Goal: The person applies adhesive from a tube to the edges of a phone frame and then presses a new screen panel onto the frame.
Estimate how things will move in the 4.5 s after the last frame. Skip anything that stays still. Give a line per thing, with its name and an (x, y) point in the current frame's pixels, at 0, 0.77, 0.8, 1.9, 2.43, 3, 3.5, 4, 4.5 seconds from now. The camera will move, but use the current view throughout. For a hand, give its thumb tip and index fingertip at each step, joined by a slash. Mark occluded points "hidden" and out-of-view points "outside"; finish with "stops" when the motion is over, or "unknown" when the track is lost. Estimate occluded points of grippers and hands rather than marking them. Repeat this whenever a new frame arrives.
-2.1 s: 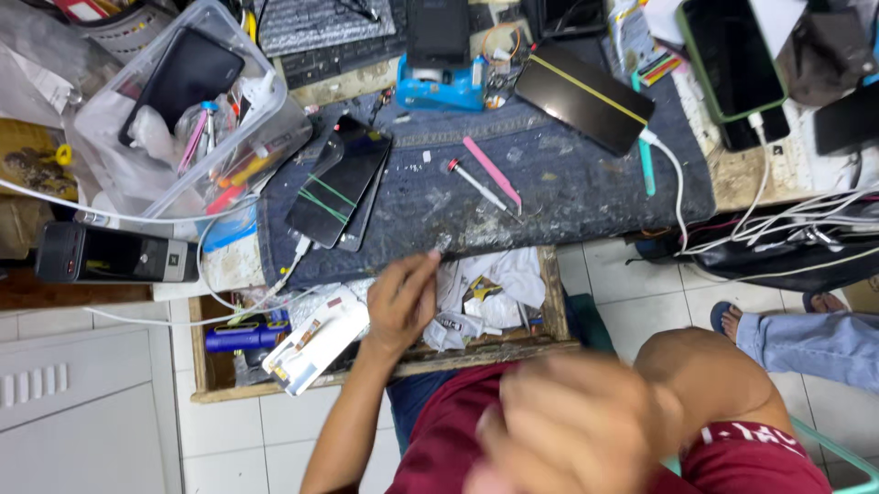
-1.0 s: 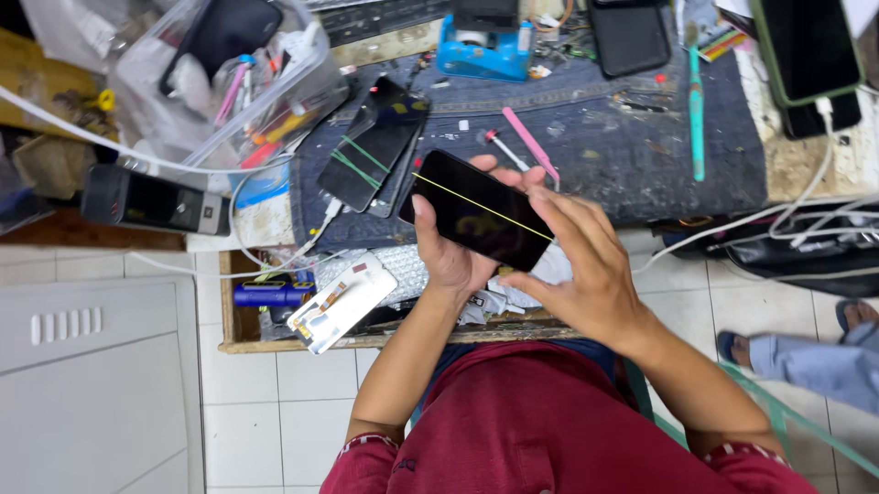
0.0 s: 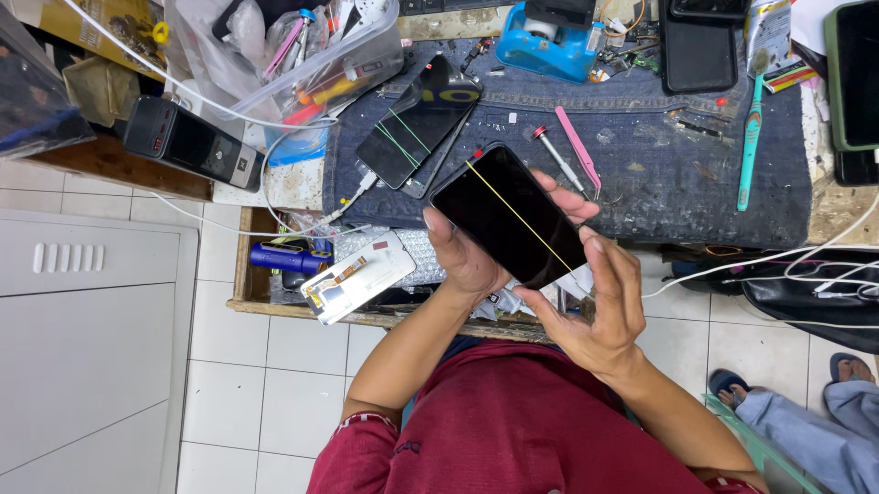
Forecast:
dark blue smartphone with loose screen: (510, 215) (508, 217) (508, 217) (472, 219) (452, 230) (479, 242) (469, 241) (485, 275) (481, 279)
yellow rubber band: (519, 217) (516, 218) (516, 218) (473, 217) (464, 226) (490, 230) (478, 220) (511, 222) (634, 137)
white charging cable: (700, 273) (701, 274) (701, 274) (704, 271) (645, 278) (672, 275) (694, 271) stops
left hand: (418, 222)/(547, 187) (417, 215)/(545, 194) (417, 215)/(544, 194) (374, 196)/(477, 178) (362, 210)/(473, 181) (473, 274)/(500, 231) (491, 244)/(500, 220) (489, 257)/(512, 240) (458, 248)/(515, 259)
right hand: (519, 286)/(590, 240) (514, 288)/(586, 241) (514, 288)/(586, 241) (532, 277)/(558, 250) (492, 309)/(520, 249) (510, 268)/(515, 244) (503, 280)/(509, 266) (556, 249)/(547, 245) (623, 155)/(617, 132)

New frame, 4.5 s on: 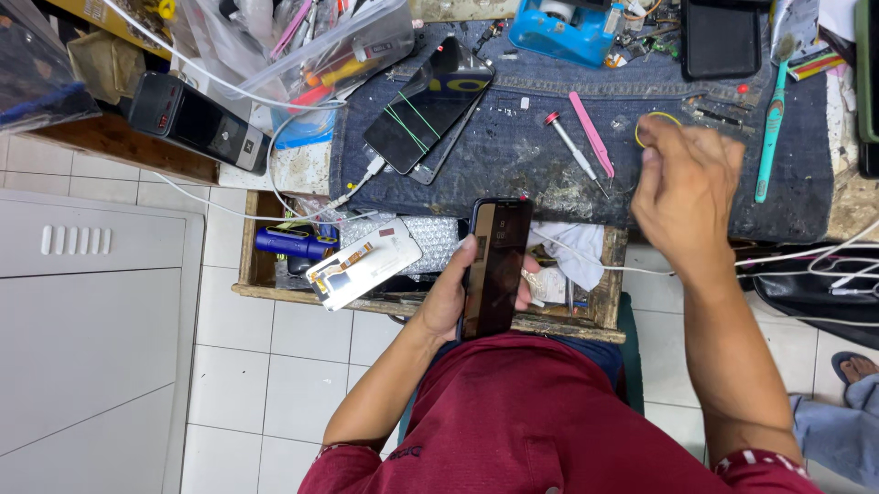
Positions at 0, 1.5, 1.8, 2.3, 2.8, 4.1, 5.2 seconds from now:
dark blue smartphone with loose screen: (494, 269) (559, 334) (547, 321) (544, 315) (548, 313) (390, 272) (367, 268)
yellow rubber band: (658, 132) (651, 152) stops
white cloth rag: (567, 252) (567, 252) (567, 252) (567, 252) (567, 252) (567, 252) (511, 251)
left hand: (472, 237)/(528, 252) (558, 318)/(590, 313) (543, 305)/(576, 295) (536, 303)/(568, 285) (539, 305)/(570, 288) (353, 285)/(413, 247) (325, 284)/(391, 235)
right hand: (646, 149)/(641, 126) (615, 287)/(612, 285) (598, 269)/(595, 271) (593, 266)/(590, 270) (597, 266)/(594, 272) (532, 301)/(527, 282) (539, 271)/(538, 248)

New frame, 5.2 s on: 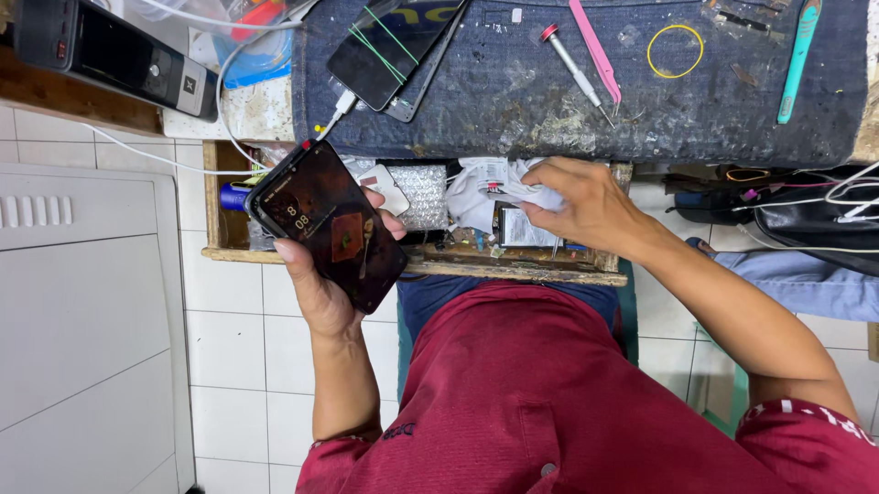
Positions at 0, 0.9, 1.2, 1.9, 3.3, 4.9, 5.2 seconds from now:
dark blue smartphone with loose screen: (327, 226) (282, 248) (269, 261) (191, 297) (243, 264) (263, 265) (260, 260)
black phone case with sticker: hidden (526, 182) (526, 182) (526, 182) (526, 182) (502, 243) (587, 221)
white cloth rag: (497, 189) (521, 261) (521, 261) (535, 271) (488, 298) (488, 298) (503, 293)
wooden drawer: (416, 214) (413, 242) (412, 250) stops
left hand: (274, 253)/(353, 183) (216, 278)/(285, 202) (203, 299)/(270, 217) (108, 354)/(197, 258) (179, 299)/(249, 214) (195, 296)/(258, 217) (190, 291)/(247, 213)
right hand: (530, 208)/(527, 182) (506, 323)/(505, 308) (495, 343)/(489, 300) (566, 288)/(567, 274) (363, 241)/(361, 172) (514, 275)/(520, 209) (491, 314)/(481, 259)

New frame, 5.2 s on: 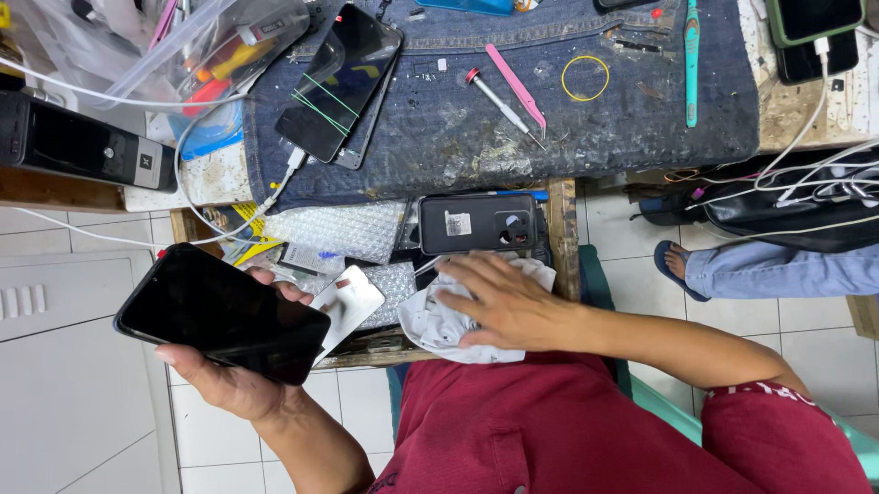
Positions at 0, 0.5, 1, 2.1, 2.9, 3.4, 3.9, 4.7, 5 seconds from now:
dark blue smartphone with loose screen: (224, 314) (333, 295) (360, 289) (397, 273) (425, 291) (421, 294) (426, 299) (404, 283) (394, 285)
white cloth rag: (467, 313) (494, 317) stops
yellow and silver glue tube: hidden hidden hidden (430, 200) (465, 223) (460, 224) (463, 230) (452, 220) (449, 219)
white glue tube cap: hidden hidden hidden (460, 163) (519, 197) (516, 201) (516, 204) hidden hidden
teal toothbrush: (691, 59) (691, 59) hidden (716, 70) stops
left hand: (155, 354)/(208, 272) (279, 313)/(351, 257) (307, 305)/(383, 238) (345, 259)/(434, 252) (374, 279)/(458, 273) (371, 285)/(454, 272) (374, 290)/(458, 276) (348, 272)/(438, 262) (333, 268)/(432, 259)
right hand: (463, 336)/(445, 284) (700, 17)/(698, 4) unknown

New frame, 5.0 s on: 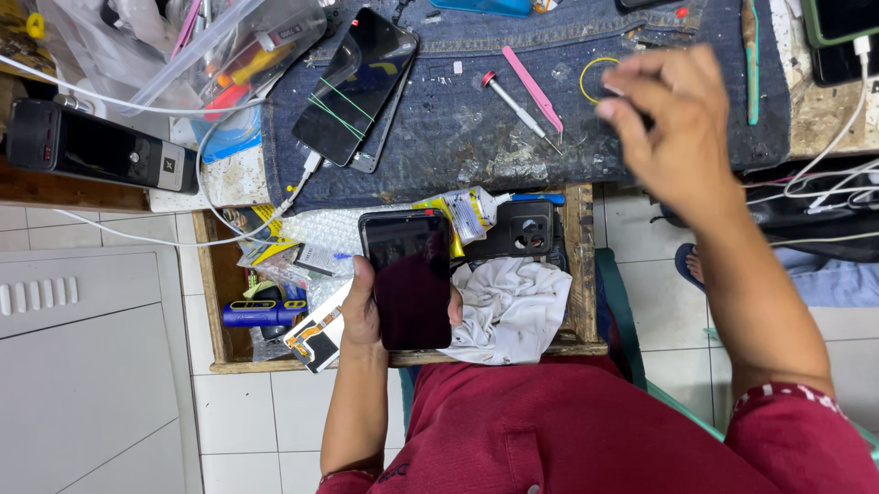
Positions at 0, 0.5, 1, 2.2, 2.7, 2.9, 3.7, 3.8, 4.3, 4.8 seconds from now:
dark blue smartphone with loose screen: (408, 280) (450, 277) (470, 233) (434, 236) (430, 241) (452, 246) (473, 256) (472, 258) (487, 295) (474, 272)
yellow and silver glue tube: (464, 215) (498, 194) (587, 85) stops
white glue tube cap: hidden (601, 100) (601, 100) hidden hidden (652, 84) (639, 85) stops
left hand: (348, 261)/(446, 255) (397, 257)/(486, 241) (446, 271)/(494, 221) (449, 294)/(428, 198) (444, 301)/(429, 205) (470, 306)/(449, 205) (512, 309)/(453, 210) (517, 313)/(451, 212) (522, 337)/(464, 249) (504, 345)/(482, 230)
right hand: (601, 115)/(604, 97) (508, 225)/(508, 201) (533, 217)/(579, 120) (569, 254)/(556, 216) (605, 215)/(602, 175) (675, 100)/(694, 53) (497, 301)/(517, 187) (503, 299)/(521, 189) (537, 336)/(539, 199) (530, 315)/(550, 181)

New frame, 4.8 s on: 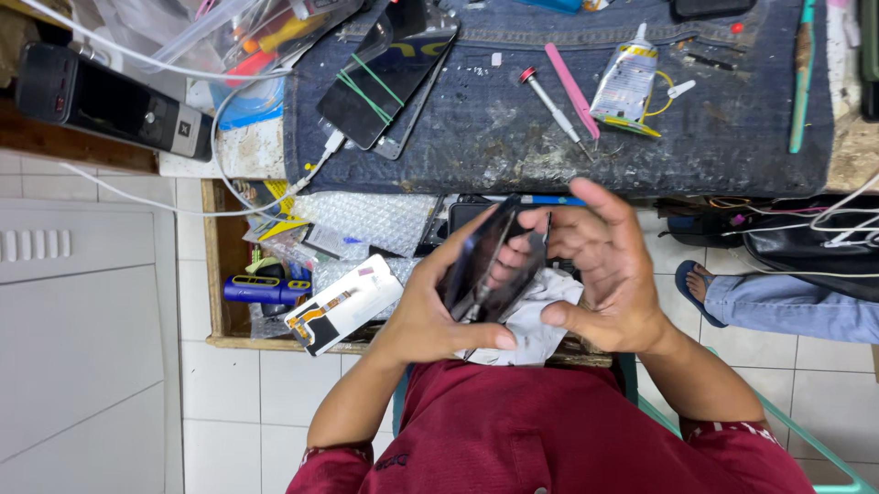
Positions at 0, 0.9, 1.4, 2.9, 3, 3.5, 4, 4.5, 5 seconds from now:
dark blue smartphone with loose screen: (492, 268) (492, 270) (490, 301) (524, 284) (526, 291) (508, 286) (516, 275) (521, 273) (519, 265)
left hand: (514, 345)/(502, 225) (487, 337)/(518, 258) (473, 230)/(531, 247) (487, 287)/(516, 248) (481, 292)/(501, 255) (455, 281)/(447, 253) (461, 279)/(450, 243) (466, 254)/(482, 237) (468, 258)/(477, 216)
right hand: (545, 318)/(582, 183) (538, 323)/(518, 362) (533, 296)/(496, 273) (550, 336)/(560, 217) (575, 305)/(568, 223) (563, 300)/(561, 265) (571, 287)/(564, 257) (563, 252)/(521, 239) (567, 252)/(541, 220)

